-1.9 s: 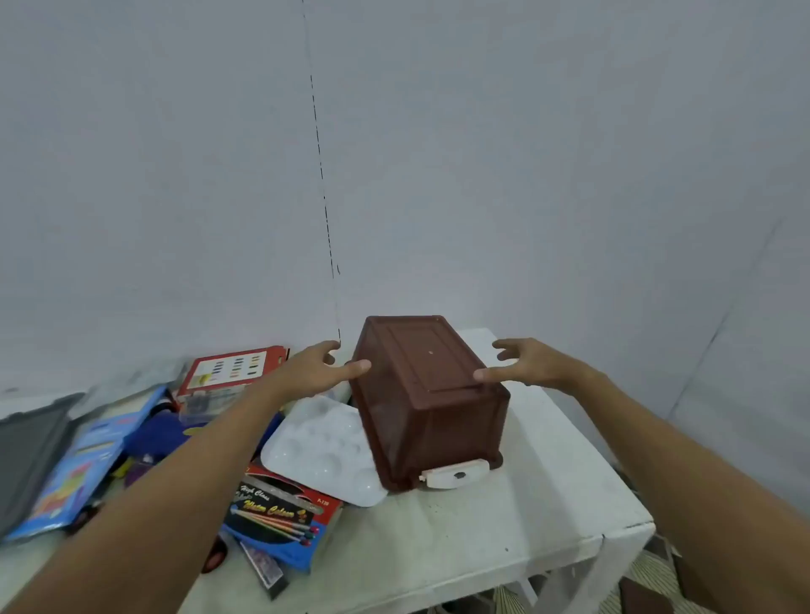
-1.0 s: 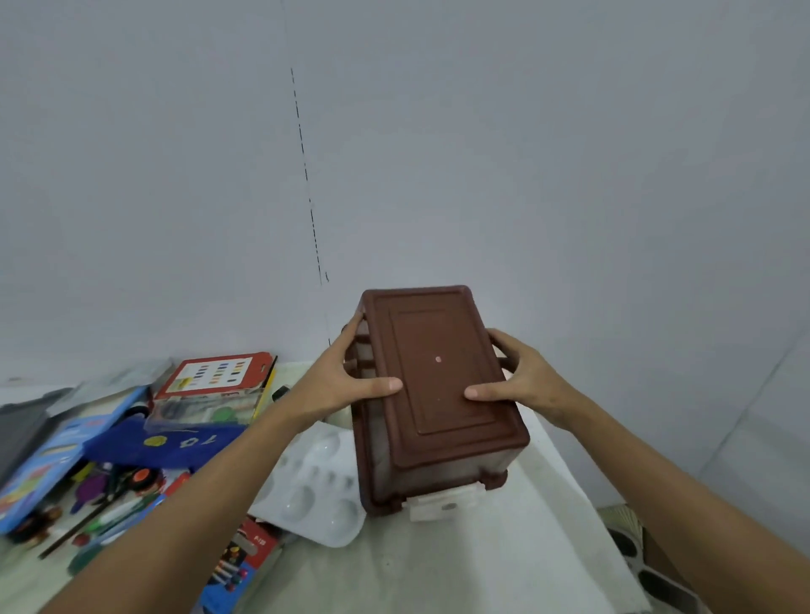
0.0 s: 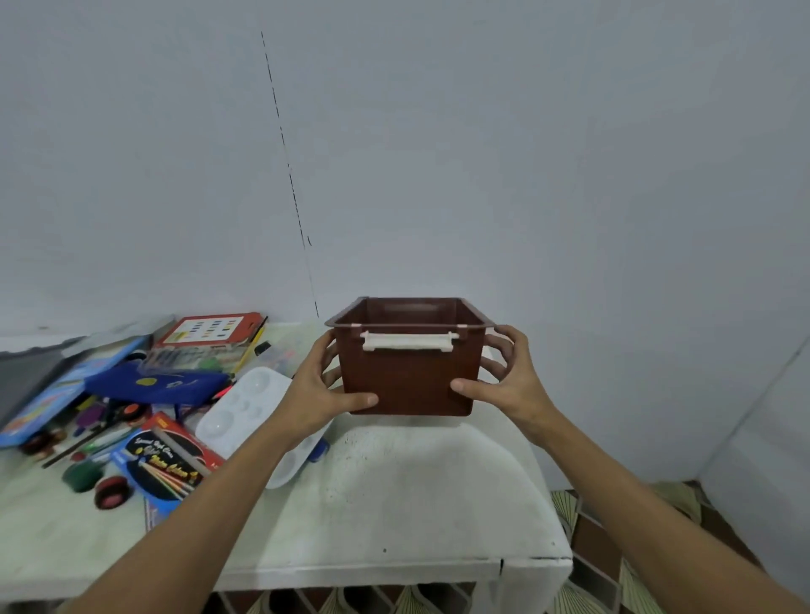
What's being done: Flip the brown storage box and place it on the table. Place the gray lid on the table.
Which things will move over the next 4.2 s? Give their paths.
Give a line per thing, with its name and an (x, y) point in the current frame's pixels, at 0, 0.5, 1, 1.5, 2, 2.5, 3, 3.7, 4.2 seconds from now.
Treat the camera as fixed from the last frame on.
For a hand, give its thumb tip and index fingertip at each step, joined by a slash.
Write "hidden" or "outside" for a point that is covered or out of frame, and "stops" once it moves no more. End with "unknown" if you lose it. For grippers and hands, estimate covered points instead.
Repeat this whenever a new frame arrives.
brown storage box: (409, 357) (420, 373) (408, 357) (411, 341) stops
gray lid: (28, 377) (28, 377) (28, 377) (28, 377) (28, 377) (28, 377) (28, 377) outside outside
left hand: (381, 395)/(352, 328) (384, 426)/(373, 358) (403, 381)/(335, 348) (355, 366)/(338, 333) (369, 360)/(340, 335) (359, 343)/(318, 321) (66, 393)/(51, 376) outside outside
right hand: (456, 391)/(483, 330) (461, 429)/(473, 359) (471, 360)/(494, 299) (474, 349)/(496, 299) (472, 357)/(484, 329) (455, 355)/(485, 305) (134, 378)/(147, 341) outside/(11, 374) outside

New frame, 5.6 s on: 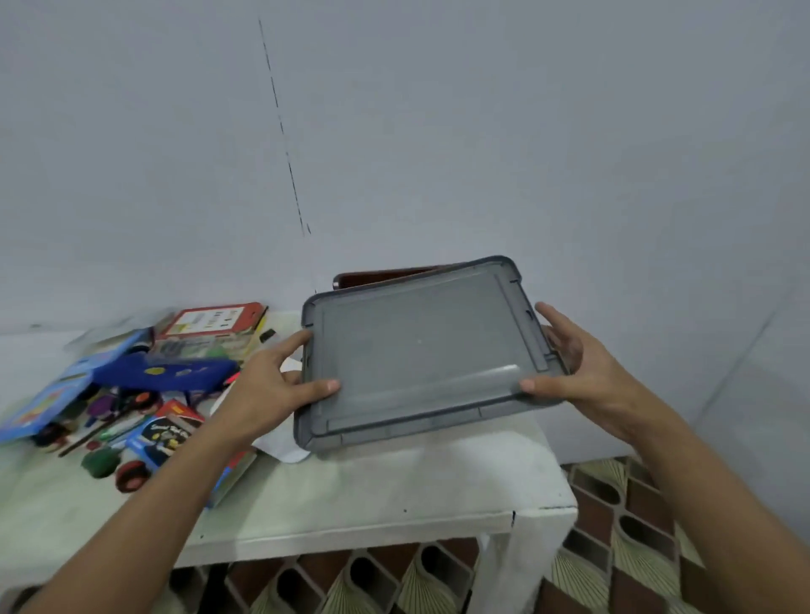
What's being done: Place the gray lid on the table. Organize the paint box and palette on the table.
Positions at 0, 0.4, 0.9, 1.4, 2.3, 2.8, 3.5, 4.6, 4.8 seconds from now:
gray lid: (428, 353) (456, 478) (459, 471) (445, 471) (525, 481) stops
red and blue watercolor box: (177, 441) (177, 441) (177, 441) (177, 441) (200, 464) (176, 447) outside outside outside
white paint palette: (272, 424) (272, 424) (272, 424) (272, 424) (287, 420) (294, 413) (82, 356) outside outside
left hand: (348, 394)/(319, 336) (384, 503)/(366, 436) (409, 499)/(379, 450) (390, 498)/(358, 443) (178, 457)/(168, 411) (168, 436)/(169, 422) outside outside outside
right hand: (527, 407)/(533, 316) (562, 559)/(552, 445) (537, 534)/(534, 460) (514, 536)/(530, 449) (267, 436)/(294, 376) (271, 422)/(295, 376) (40, 362)/(90, 334) outside/(17, 397) outside/(13, 380)

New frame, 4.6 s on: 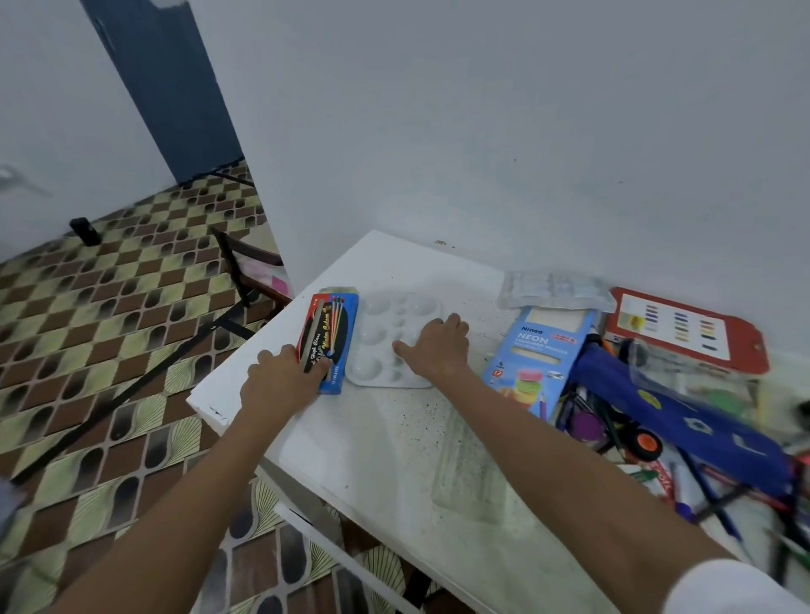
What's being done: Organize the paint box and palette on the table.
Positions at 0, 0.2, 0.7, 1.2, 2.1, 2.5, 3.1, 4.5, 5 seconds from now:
red and blue watercolor box: (327, 337) (335, 327) (327, 382) stops
white paint palette: (392, 338) (399, 338) (361, 368) stops
clear ridged plastic tray: (557, 291) (557, 291) (553, 291) (557, 288) (328, 311) (336, 317) stops
light blue neon pencil box: (538, 361) (538, 361) (529, 367) (542, 370) (413, 327) stops
transparent plastic box: (694, 380) (694, 380) (694, 380) (694, 380) (694, 380) (694, 380) (680, 378) (585, 300) (482, 308)
left hand: (328, 357)/(291, 360) (359, 336)/(329, 317) (511, 315)/(520, 272) (522, 319)/(523, 296) (361, 333)/(346, 319) (371, 354)/(360, 334) (572, 351)/(565, 324) (472, 300)/(418, 279) (349, 333)/(296, 327)
right hand: (396, 336)/(439, 326) (422, 325)/(453, 313) (555, 361)/(597, 344) (563, 357)/(593, 337) (428, 324)/(441, 313) (418, 343)/(440, 321) (700, 371)/(710, 352) (578, 346)/(601, 307) (454, 337)/(486, 310)

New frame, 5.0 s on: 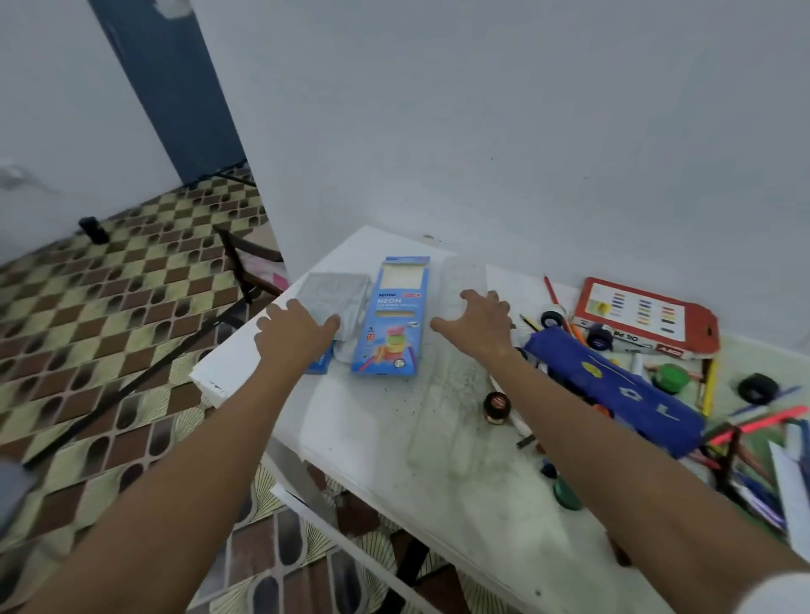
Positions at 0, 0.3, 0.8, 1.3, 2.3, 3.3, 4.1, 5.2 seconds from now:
dark blue pencil pouch: (614, 390) (614, 390) (614, 390) (598, 377) (655, 354) (391, 303) (402, 310) (402, 310)
red oil pastel box: (645, 317) (645, 317) (645, 317) (646, 315) (652, 286) (318, 296) (332, 301) (332, 301)
transparent plastic box: (461, 294) (471, 291) (471, 291) (471, 291) (471, 291) (471, 291) (471, 291) (647, 325)
left hand: (336, 314)/(289, 309) (349, 323)/(304, 311) (546, 317)/(536, 285) (620, 313)/(587, 291) (619, 285)/(607, 268) (329, 318)/(325, 334) (454, 297)/(445, 294) (632, 288)/(586, 234)
right hand: (431, 317)/(462, 295) (437, 320)/(470, 297) (606, 364)/(621, 332) (639, 441)/(634, 383) (725, 406)/(722, 341) (371, 336)/(409, 301) (440, 330)/(503, 306) (741, 428)/(752, 370)

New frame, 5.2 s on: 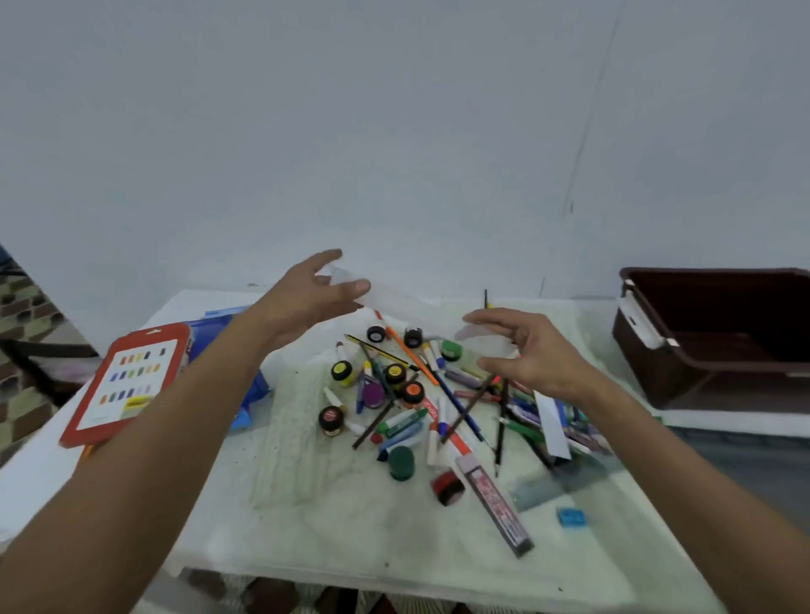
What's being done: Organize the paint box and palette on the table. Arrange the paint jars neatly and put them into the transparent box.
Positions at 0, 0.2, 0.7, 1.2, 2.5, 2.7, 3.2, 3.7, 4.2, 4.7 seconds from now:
transparent plastic box: (411, 310) (463, 338) (516, 486) (500, 564) (494, 517) (497, 509) stops
red paint jar: (447, 486) (447, 486) (447, 486) (447, 486) (447, 486) (447, 486) (447, 486) (441, 454) (435, 422) (418, 473)
blue paint jar: (656, 467) (656, 467) (656, 467) (656, 467) (656, 467) (656, 467) (656, 467) (660, 468) (675, 447) (471, 479)
left hand: (369, 286)/(347, 252) (418, 334)/(388, 295) (471, 538)/(430, 442) outside/(416, 510) (443, 549)/(404, 473) (446, 538)/(407, 464) (446, 468)/(416, 434) (463, 449)/(424, 451) (456, 424)/(435, 414) (435, 491)/(418, 454)
right hand: (474, 364)/(463, 322) (527, 387)/(521, 335) (623, 551)/(604, 442) outside/(582, 523) (568, 577)/(574, 480) (568, 561)/(581, 473) (620, 505)/(650, 447) (630, 477)/(652, 457) (643, 445)/(663, 424) (463, 484)/(466, 451)

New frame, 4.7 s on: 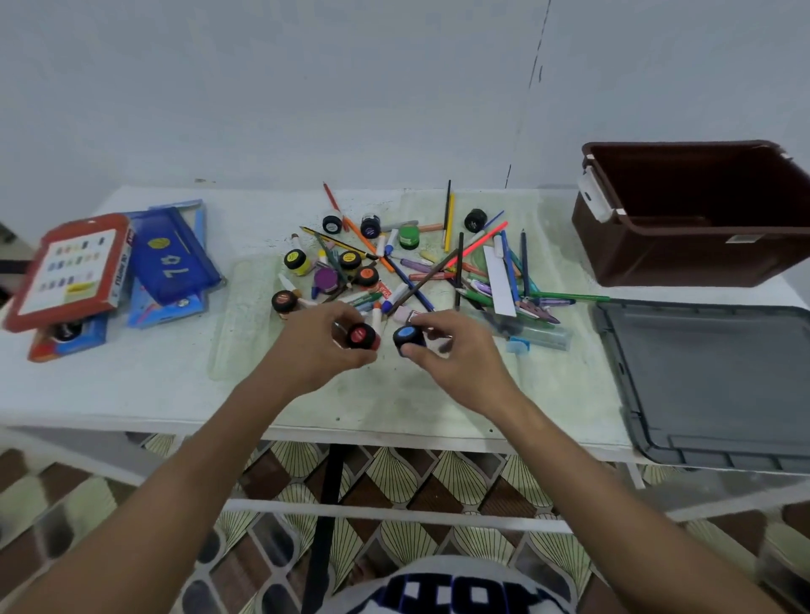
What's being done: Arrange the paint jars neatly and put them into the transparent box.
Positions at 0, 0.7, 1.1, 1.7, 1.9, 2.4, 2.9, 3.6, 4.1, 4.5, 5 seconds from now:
blue paint jar: (409, 338) (395, 350) stops
brown paint jar: (285, 303) (285, 303) (285, 303) (283, 302) (286, 301) (285, 294) (352, 343) (366, 367) (366, 374) stops
dark green paint jar: (352, 330) (352, 330) (352, 330) (352, 330) (349, 324) (355, 308) (398, 344) (394, 371) stops
purple paint jar: (325, 280) (325, 280) (325, 280) (325, 280) (325, 280) (325, 280) (325, 280) (325, 280) (325, 280) (323, 277) (313, 265)
left hand: (379, 354)/(365, 324) (374, 365)/(365, 346) (371, 361)/(364, 344) (288, 308)/(279, 278) (292, 311)/(271, 274) (295, 304)/(288, 286) (364, 360)/(355, 340) (376, 384)/(369, 345) (334, 322)/(329, 309) (331, 287)/(326, 257) (329, 278)/(322, 252)
right hand: (403, 345)/(408, 318) (399, 362)/(395, 336) (402, 361)/(394, 337) (351, 329)/(362, 295) (334, 336)/(347, 309) (338, 325)/(345, 307) (390, 365)/(393, 332) (380, 400)/(393, 355) (383, 328)/(391, 310) (359, 289)/(368, 254) (368, 281)/(372, 256)

